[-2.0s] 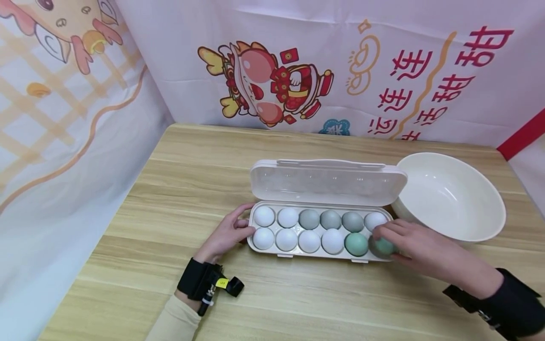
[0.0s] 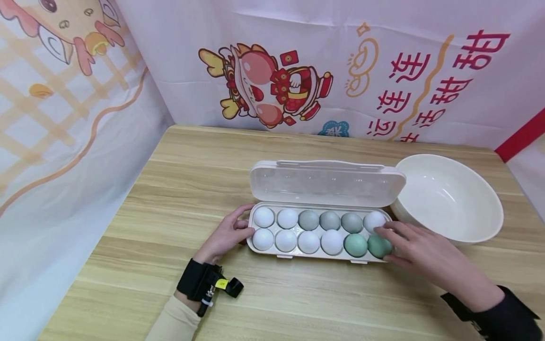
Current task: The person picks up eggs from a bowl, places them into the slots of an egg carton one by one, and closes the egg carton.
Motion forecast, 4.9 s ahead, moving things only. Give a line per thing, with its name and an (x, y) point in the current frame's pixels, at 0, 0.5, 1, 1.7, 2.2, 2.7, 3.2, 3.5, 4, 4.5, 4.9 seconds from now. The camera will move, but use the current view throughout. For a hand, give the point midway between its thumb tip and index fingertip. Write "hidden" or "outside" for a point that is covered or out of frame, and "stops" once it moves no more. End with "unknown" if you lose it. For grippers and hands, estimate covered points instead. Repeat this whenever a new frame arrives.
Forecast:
right hand: (374, 245) (381, 236) (391, 219) (393, 188) (379, 180) (367, 176) (361, 182) (363, 185) (367, 194) (374, 210) (379, 220)

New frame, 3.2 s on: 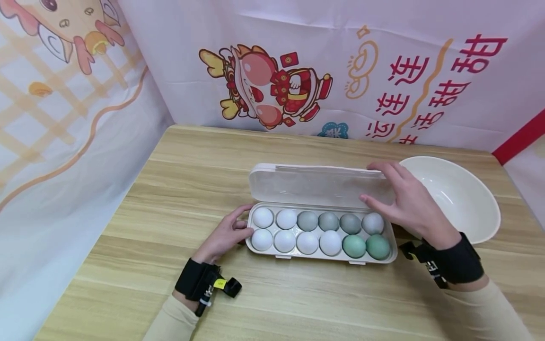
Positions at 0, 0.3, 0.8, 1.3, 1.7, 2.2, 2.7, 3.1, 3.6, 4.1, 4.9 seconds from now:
white plastic egg carton: (322, 218) (321, 219) (321, 220) (321, 224) (321, 226) (320, 227) stops
left hand: (251, 217) (251, 217) (251, 217) (250, 218) (249, 217) (251, 218) (247, 217) (241, 208) (240, 205) (248, 209) (258, 222)
right hand: (360, 183) (362, 186) (365, 195) (372, 211) (377, 221) (375, 230) (376, 237) (375, 241) (374, 247) (370, 252) (367, 259)

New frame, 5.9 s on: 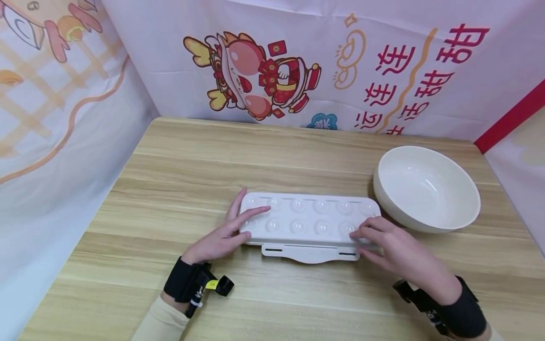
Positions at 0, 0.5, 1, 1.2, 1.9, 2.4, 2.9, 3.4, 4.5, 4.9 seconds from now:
left hand: (256, 221) (258, 228) (262, 231) (265, 232) (269, 241) (272, 231) (271, 227) (271, 226) (267, 222) (266, 220)
right hand: (351, 246) (343, 247) (340, 247) (339, 248) (339, 246) (338, 241) (336, 236) (309, 234) (263, 219) (260, 219)

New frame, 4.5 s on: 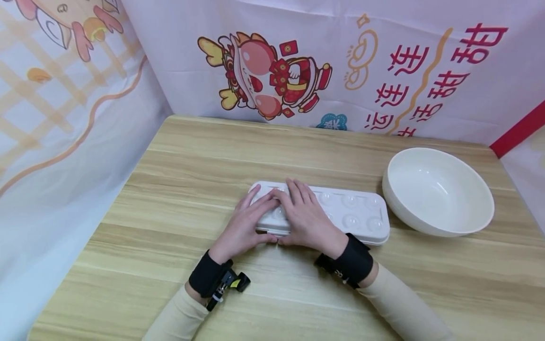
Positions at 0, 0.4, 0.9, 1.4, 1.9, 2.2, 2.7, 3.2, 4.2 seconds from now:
right hand: (271, 216) (268, 216) (270, 214) (276, 215) (292, 216) (296, 217) (312, 222) (318, 225) (341, 231)

